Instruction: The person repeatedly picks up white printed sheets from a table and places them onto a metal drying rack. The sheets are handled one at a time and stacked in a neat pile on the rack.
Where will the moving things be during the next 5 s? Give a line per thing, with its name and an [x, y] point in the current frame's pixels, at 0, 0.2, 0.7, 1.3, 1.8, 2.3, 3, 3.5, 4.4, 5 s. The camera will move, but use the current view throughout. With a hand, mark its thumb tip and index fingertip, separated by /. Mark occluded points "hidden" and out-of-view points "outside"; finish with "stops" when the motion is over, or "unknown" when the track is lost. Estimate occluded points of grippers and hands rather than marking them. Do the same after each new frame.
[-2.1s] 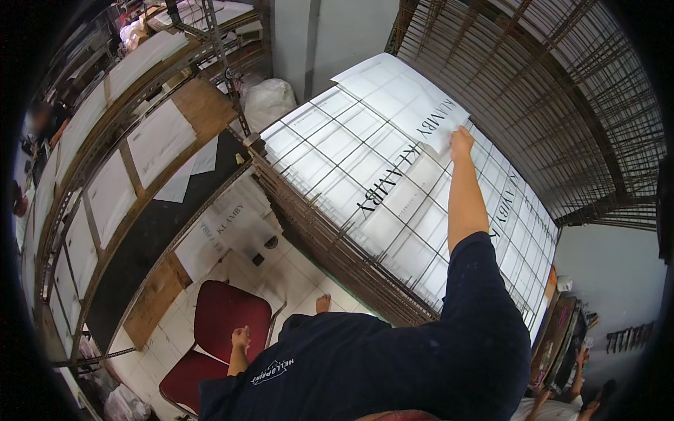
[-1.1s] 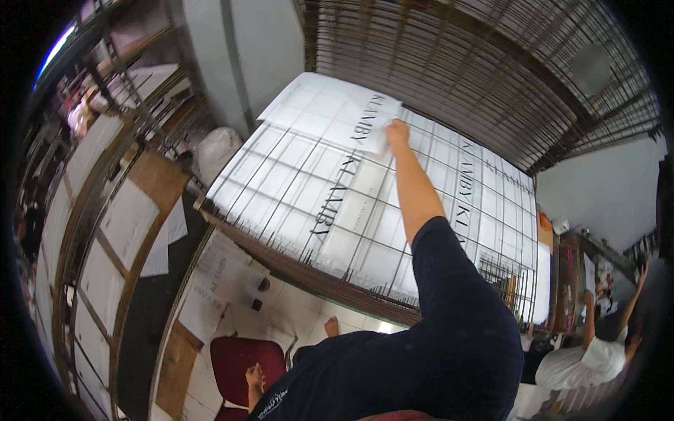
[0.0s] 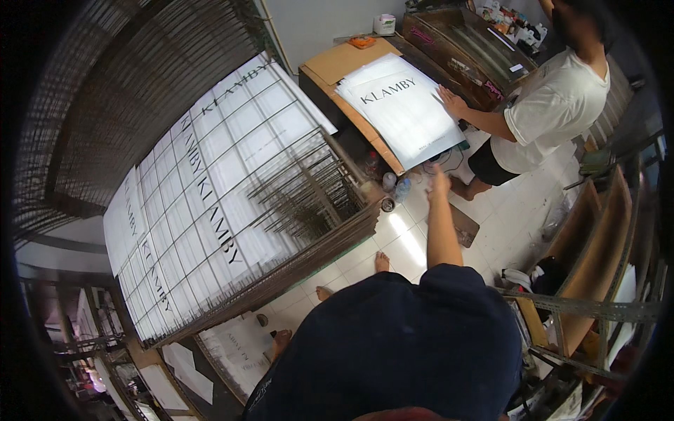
white KLAMBY printed sheet: [402, 112] [407, 113] [417, 113] [445, 140] [468, 109] [345, 141] [194, 273] [161, 306] [169, 171] [162, 171]
left hand: [289, 331]/[287, 331] [291, 317]/[289, 316] [385, 252]/[384, 237] [421, 121]/[418, 129] [420, 29]/[427, 38] outside [140, 328]/[141, 329] [118, 330]/[119, 327] [145, 372]/[143, 368] [262, 383]/[266, 383]
right hand: [437, 163]/[438, 172] [405, 160]/[406, 166] [413, 160]/[411, 160] [419, 126]/[412, 123] [403, 147]/[393, 145] [446, 98]/[414, 92] [305, 128]/[269, 106] [195, 204]/[172, 192] [219, 116]/[213, 105] [215, 112]/[208, 103]

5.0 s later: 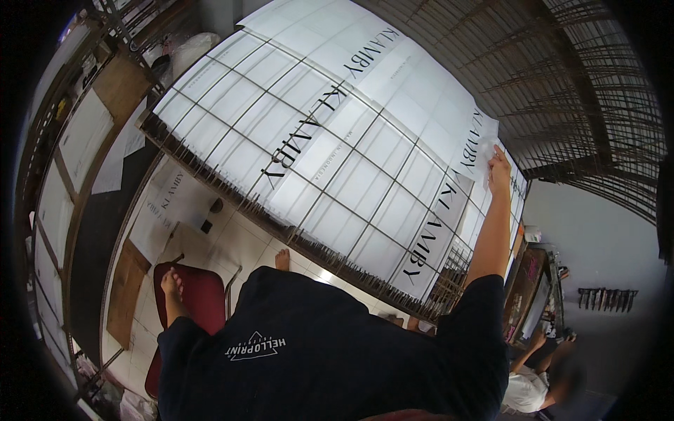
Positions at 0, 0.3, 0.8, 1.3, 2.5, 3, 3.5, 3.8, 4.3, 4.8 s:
white KLAMBY printed sheet: hidden hidden hidden hidden [495, 299] [498, 333] [521, 351] [534, 351] [487, 332] [246, 176]
left hand: [172, 267]/[173, 269] [183, 266]/[184, 267] [191, 263]/[190, 264] [217, 270]/[214, 270] [467, 357]/[463, 349] [494, 320]/[488, 314] [569, 337]/[565, 336] [600, 321]/[595, 326] [572, 287]/[572, 280] [128, 86]/[133, 80]
right hand: [492, 163]/[495, 147] [490, 164]/[492, 150] [489, 159]/[492, 148] [541, 241]/[551, 229] [467, 316]/[464, 312] [490, 323]/[489, 320] [477, 321]/[473, 310] [516, 329]/[513, 312] [515, 310]/[525, 293] [364, 252]/[365, 232]

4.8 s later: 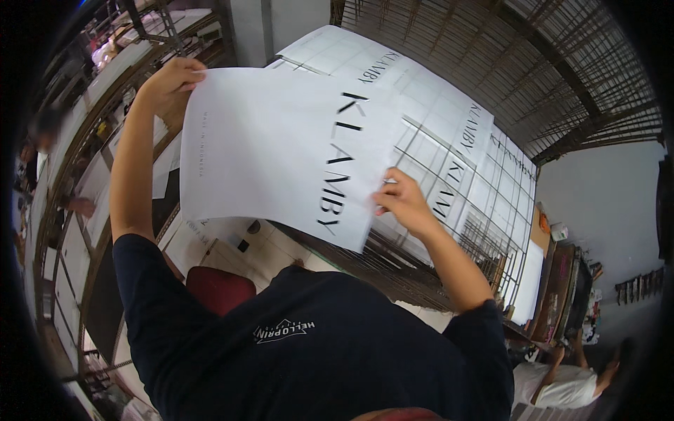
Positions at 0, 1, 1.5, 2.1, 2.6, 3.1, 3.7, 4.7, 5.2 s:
white KLAMBY printed sheet: [284, 147] [298, 118] [288, 105] [279, 110] [278, 111] [286, 107] stops
left hand: [203, 77]/[206, 76] [279, 54]/[284, 46] [249, 51]/[247, 39] [189, 225]/[188, 229] [223, 251]/[219, 251] [230, 260]/[226, 259] [240, 256]/[239, 253] [420, 332]/[422, 323] [499, 318]/[489, 311]
right hand: [377, 198]/[377, 184] [354, 144]/[367, 134] [354, 146]/[368, 135] [358, 145]/[371, 136] [358, 140]/[369, 132] [357, 140]/[367, 134] [373, 148]/[386, 139] [487, 320]/[483, 319] [497, 315]/[494, 313]

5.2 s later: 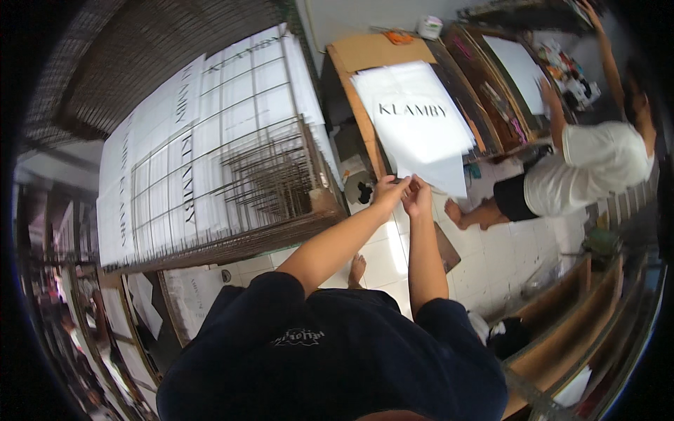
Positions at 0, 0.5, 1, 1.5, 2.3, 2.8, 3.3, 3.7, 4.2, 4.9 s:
white KLAMBY printed sheet: [419, 132] [400, 171] [222, 249] [115, 239] [154, 192] [160, 191] [157, 191] [161, 193] stops
left hand: [410, 181]/[399, 181] [434, 127]/[427, 121] [207, 37]/[240, 29] [77, 151]/[88, 140] [136, 160]/[138, 159] [97, 183]/[94, 171] [91, 248]/[87, 234] [92, 252]/[89, 237] [107, 301]/[117, 292] [337, 258]/[341, 261]
right hand: [417, 175]/[414, 175] [413, 193]/[400, 190] [433, 143]/[389, 138] [268, 168]/[269, 150] [221, 164]/[232, 149] [230, 159]/[237, 145] [226, 161]/[231, 147] [229, 161]/[231, 147] [387, 174]/[393, 174] [415, 185]/[415, 184]

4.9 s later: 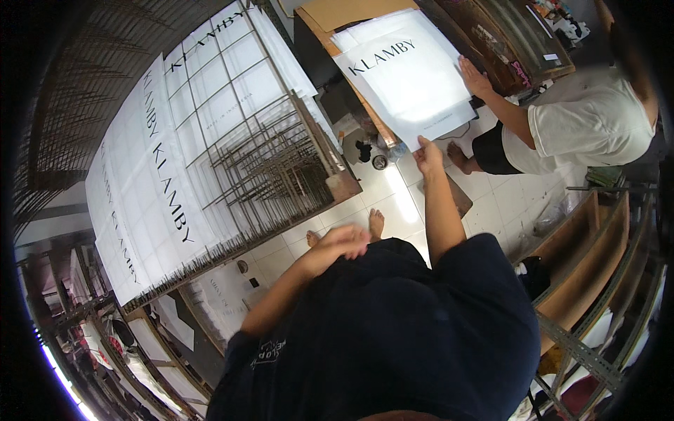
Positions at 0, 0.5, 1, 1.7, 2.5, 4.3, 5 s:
white KLAMBY printed sheet: [405, 84] [403, 107] [447, 124] outside [204, 71] stops
hinged metal wire rack shelf: [90, 74] [90, 74] [90, 74] [90, 74] [90, 74] hidden [72, 57]
left hand: [365, 240]/[367, 240] [395, 133]/[390, 135] [426, 109]/[420, 102] unknown
right hand: [419, 137]/[419, 136] [441, 148]/[424, 151] [507, 123]/[500, 118] unknown

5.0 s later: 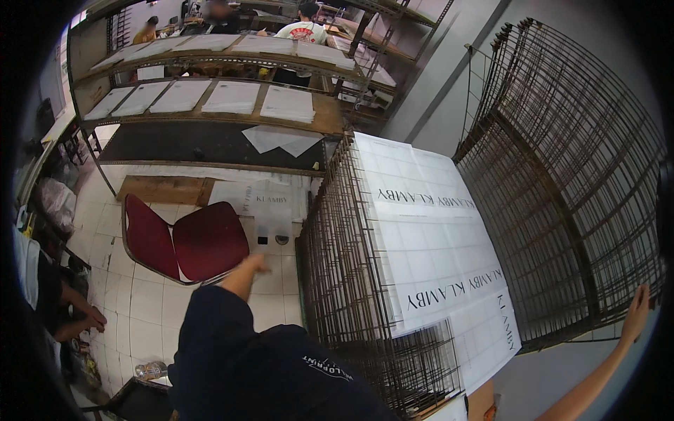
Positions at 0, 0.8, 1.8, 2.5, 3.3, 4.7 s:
white KLAMBY printed sheet: hidden hidden outside outside outside [363, 142]
hinged metal wire rack shelf: [548, 200] [426, 275] [426, 263] stops
left hand: [269, 273]/[264, 256] [280, 308]/[278, 296] [303, 334]/[309, 324] outside [564, 386]/[559, 399] [222, 285]/[221, 288]
right hand: [640, 294]/[647, 287] [428, 397]/[432, 395] outside outside outside [417, 127]/[412, 117]

